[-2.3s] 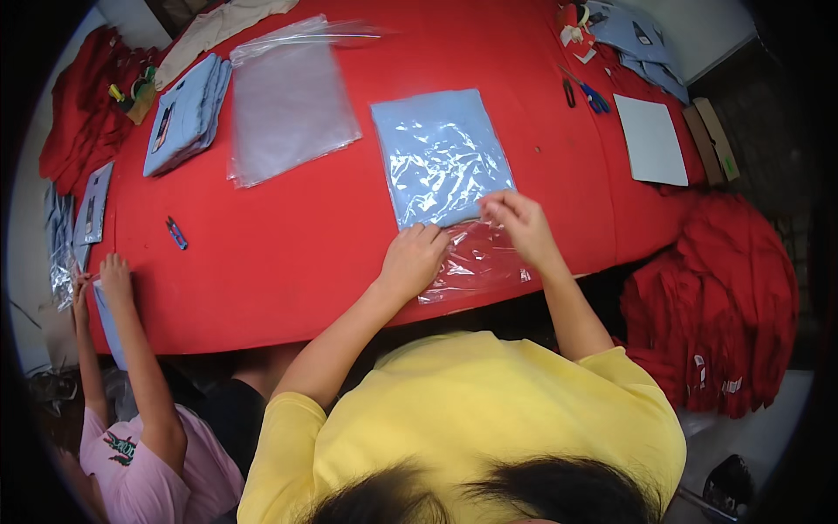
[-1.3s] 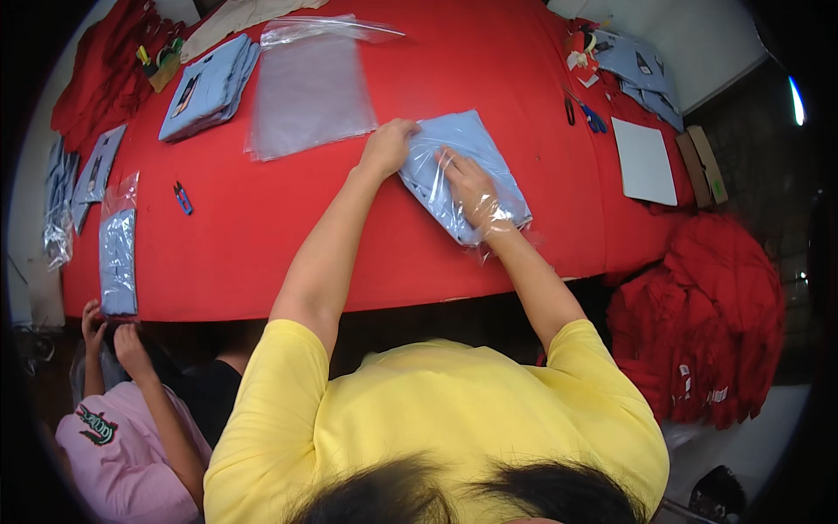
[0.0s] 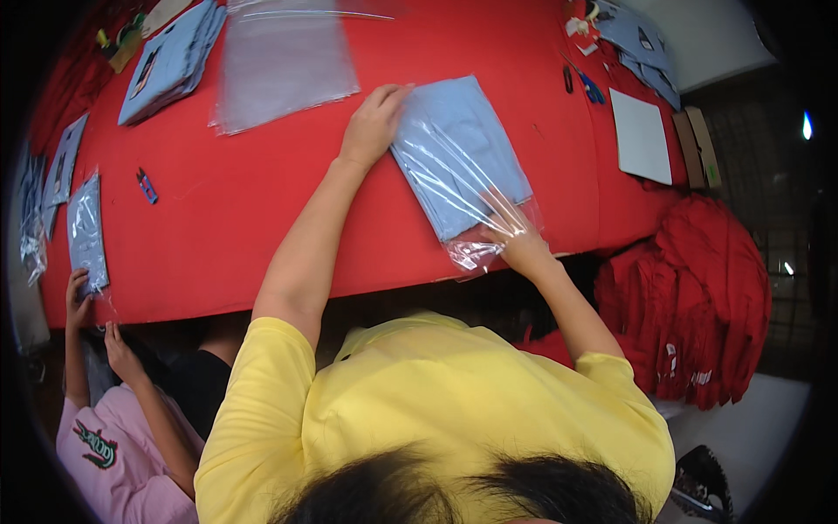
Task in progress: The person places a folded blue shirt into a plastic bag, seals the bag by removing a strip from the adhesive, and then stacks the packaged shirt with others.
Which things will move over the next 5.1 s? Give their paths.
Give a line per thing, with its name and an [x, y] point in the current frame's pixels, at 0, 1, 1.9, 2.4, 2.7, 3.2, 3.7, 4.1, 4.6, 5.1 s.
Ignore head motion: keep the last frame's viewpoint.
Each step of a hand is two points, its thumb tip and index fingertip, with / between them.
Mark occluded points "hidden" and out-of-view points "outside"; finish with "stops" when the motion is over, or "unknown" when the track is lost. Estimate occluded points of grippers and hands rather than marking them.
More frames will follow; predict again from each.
folded blue shirt in clear plastic bag: [458, 160] [433, 120] [423, 141] [438, 144] [428, 156] [430, 158] [433, 165] [430, 161] [428, 159] [440, 167]
left hand: [398, 109]/[410, 93] [430, 209]/[444, 185] [382, 256]/[395, 224] [391, 249]/[400, 223] [389, 233]/[405, 216] [381, 249]/[406, 231] [382, 247]/[402, 230] [384, 190]/[378, 181] [377, 161]/[364, 163] [418, 108]/[410, 93]
right hand: [489, 231]/[489, 221] [493, 238]/[499, 236] [402, 110]/[422, 68] [437, 278]/[442, 262] [449, 220]/[448, 190] [416, 120]/[424, 87] [502, 267]/[504, 246] [493, 156]/[490, 159] [483, 154]/[492, 155] [425, 165]/[455, 125]

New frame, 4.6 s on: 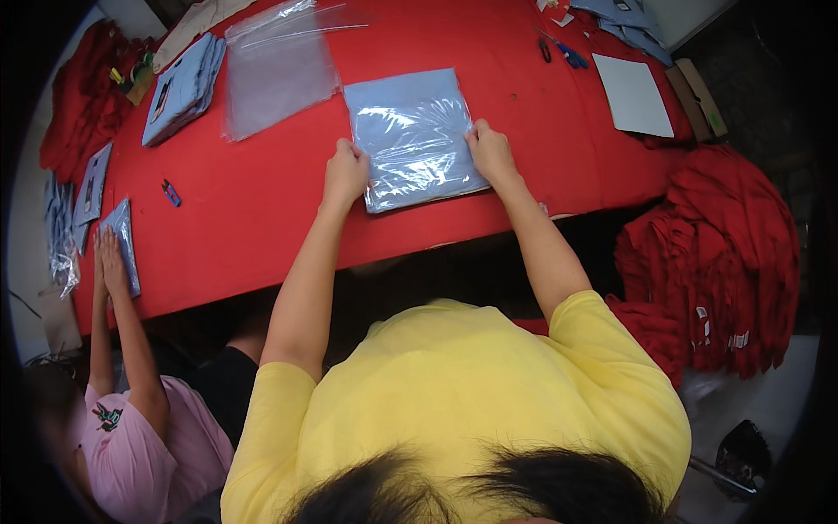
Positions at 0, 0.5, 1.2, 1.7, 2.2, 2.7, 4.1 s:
folded blue shirt in clear plastic bag: [414, 140] [420, 142] [415, 139] [411, 136] [407, 135] [398, 135] [330, 148]
left hand: [367, 149]/[357, 152] [391, 94]/[384, 83] [415, 100]/[421, 75] [387, 203]/[389, 171] [390, 204]/[391, 173] [388, 207]/[389, 175] [260, 173]/[274, 161]
right hand: [466, 128]/[476, 129] [407, 143]/[428, 103] [375, 166]/[389, 120] [405, 201]/[399, 164] [410, 163]/[427, 129] [442, 126]/[455, 110] [390, 147]/[386, 109]

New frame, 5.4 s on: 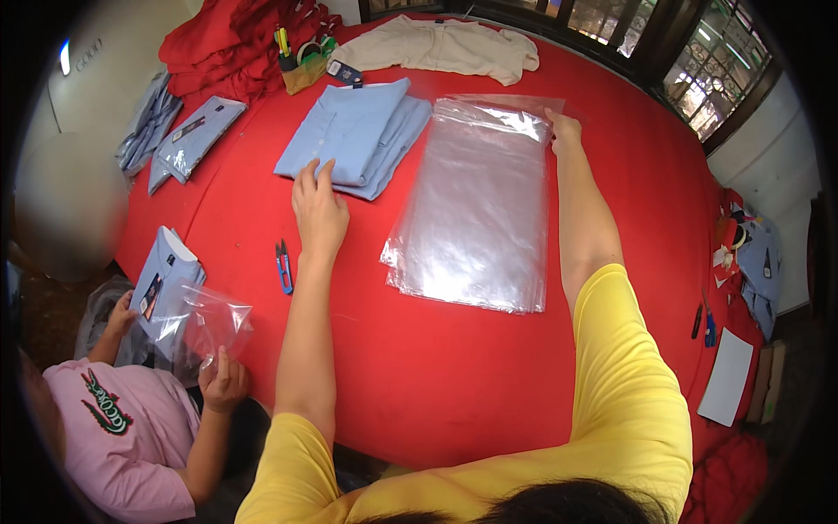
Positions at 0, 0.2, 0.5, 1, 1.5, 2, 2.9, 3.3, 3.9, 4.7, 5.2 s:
folded blue shirt with tag: [346, 131] [330, 142] [331, 139] [338, 232] [463, 429] [461, 420] [512, 404] stops
clear plastic bag: [474, 207] [474, 207] [474, 207] [474, 207] [474, 207] [474, 207] [474, 207] [474, 207] [470, 208] [460, 219] [475, 204]
left hand: [335, 192]/[331, 163] [318, 191]/[325, 161] [340, 209]/[341, 199] [327, 219]/[366, 203] [395, 337]/[432, 335] [410, 349]/[413, 332] [489, 311]/[483, 293] [452, 303]/[445, 274] [445, 306]/[441, 284] [440, 289]/[416, 257] [430, 248]/[391, 229]
right hand: [548, 105]/[549, 112] [499, 113]/[500, 107] [344, 177]/[340, 159] [423, 284]/[403, 265] [511, 479]/[505, 464] [512, 344]/[507, 329] [541, 372]/[557, 356] [535, 184]/[534, 178] [519, 97]/[514, 93] [520, 265]/[494, 249] [472, 240]/[468, 225]

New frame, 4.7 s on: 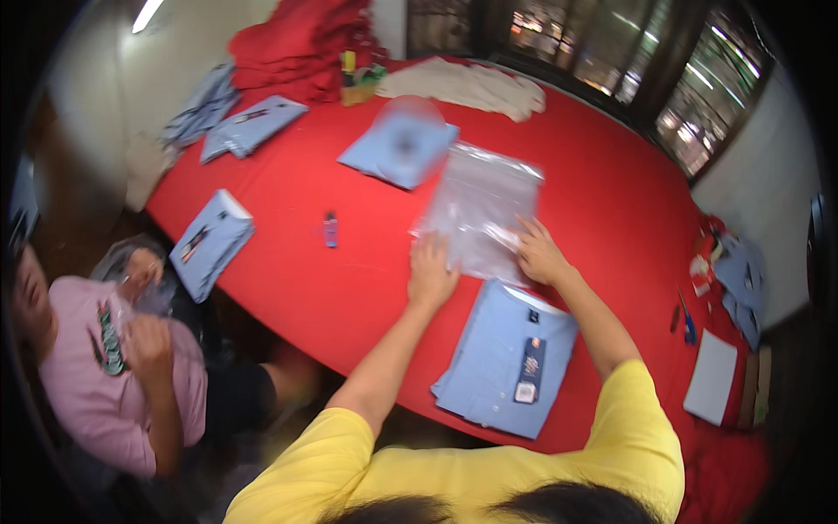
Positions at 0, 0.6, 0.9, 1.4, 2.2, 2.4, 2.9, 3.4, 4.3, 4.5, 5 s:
clear plastic bag: [481, 212] [493, 205] [554, 194] [580, 180] [678, 278] [621, 323] [522, 420] [472, 435] [462, 497] [454, 484] [481, 514]
left hand: [459, 264]/[444, 234] [454, 233]/[425, 215] [454, 201]/[419, 182] [439, 200]/[428, 195] [491, 155]/[467, 153] [576, 257]/[561, 277] [571, 358]/[569, 317] [485, 389]/[490, 380] [443, 480]/[476, 493] [433, 482]/[470, 505] [431, 465]/[435, 464]
right hand: [524, 254]/[505, 239] [488, 230]/[486, 220] [584, 205]/[581, 198] [666, 150]/[660, 157] [648, 310]/[650, 290] [560, 386]/[566, 360] [578, 392]/[590, 375] [582, 413]/[579, 411] [513, 502]/[536, 488] [516, 483]/[521, 472] [580, 496]/[577, 497]

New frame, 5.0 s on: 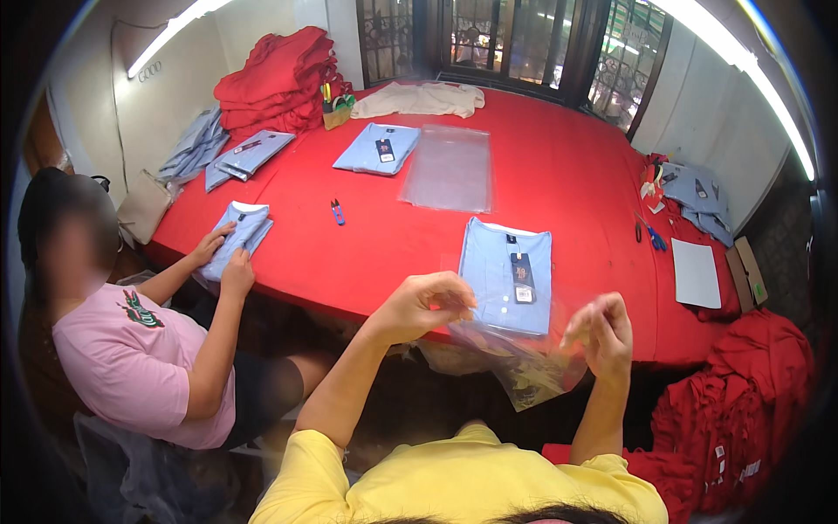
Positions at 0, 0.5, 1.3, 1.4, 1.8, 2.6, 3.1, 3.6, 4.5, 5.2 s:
folded blue shirt with tag: [507, 276] [507, 276] [507, 276] [507, 276] [507, 276] [503, 280] [505, 276] [510, 274] [499, 296] [499, 277]
clear plastic bag: [521, 351] [482, 379] [470, 357] [471, 349] [489, 338] [498, 312] [502, 297] [505, 301] [496, 298] [492, 272]
left hand: [463, 315]/[466, 307] [457, 385]/[450, 385] [441, 305]/[438, 307] [447, 297]/[442, 299] [463, 296]/[457, 287] [463, 261]/[462, 245] [467, 262]/[467, 251] [474, 248]/[467, 244] [486, 214]/[476, 213] [535, 333]/[540, 321]
right hand: [595, 313]/[593, 313] [533, 361]/[532, 353] [536, 331]/[537, 328] [540, 330]/[542, 326] [555, 321]/[554, 321] [541, 264]/[542, 262] [544, 261]/[546, 257] [536, 265]/[529, 246] [546, 240]/[545, 239] [538, 318]/[527, 316]

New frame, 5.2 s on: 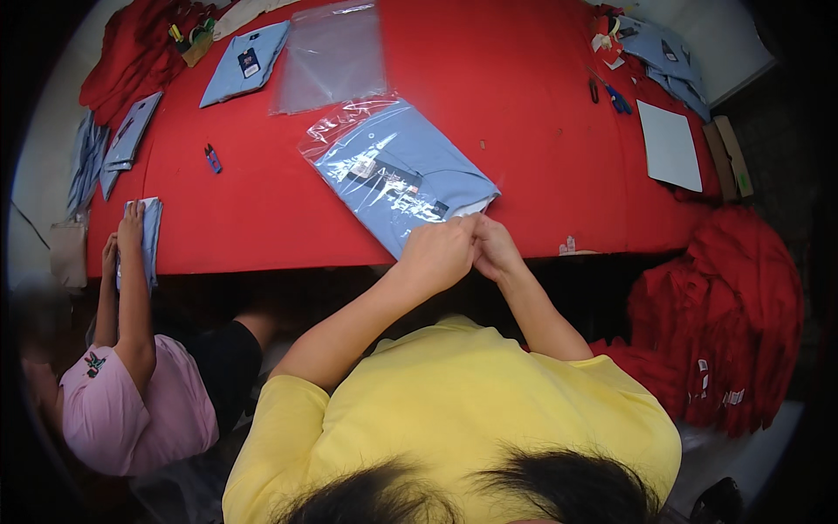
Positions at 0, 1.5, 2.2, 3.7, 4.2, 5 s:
folded blue shirt with tag: [405, 179] [461, 135] [459, 144] [459, 144] [459, 144] [450, 154]
clear plastic bag: [395, 173] [462, 156] [467, 160] [468, 166] [457, 172] [450, 155]
left hand: [466, 244]/[471, 226] [427, 208]/[433, 198] [419, 225]/[430, 203] [429, 229]/[443, 210] [405, 232]/[420, 215] [404, 161]/[400, 165]
right hand: [471, 217]/[457, 215] [437, 99]/[454, 71] [558, 256]/[573, 229] [472, 262]/[465, 253] [528, 243]/[529, 230] [507, 153]/[513, 155]

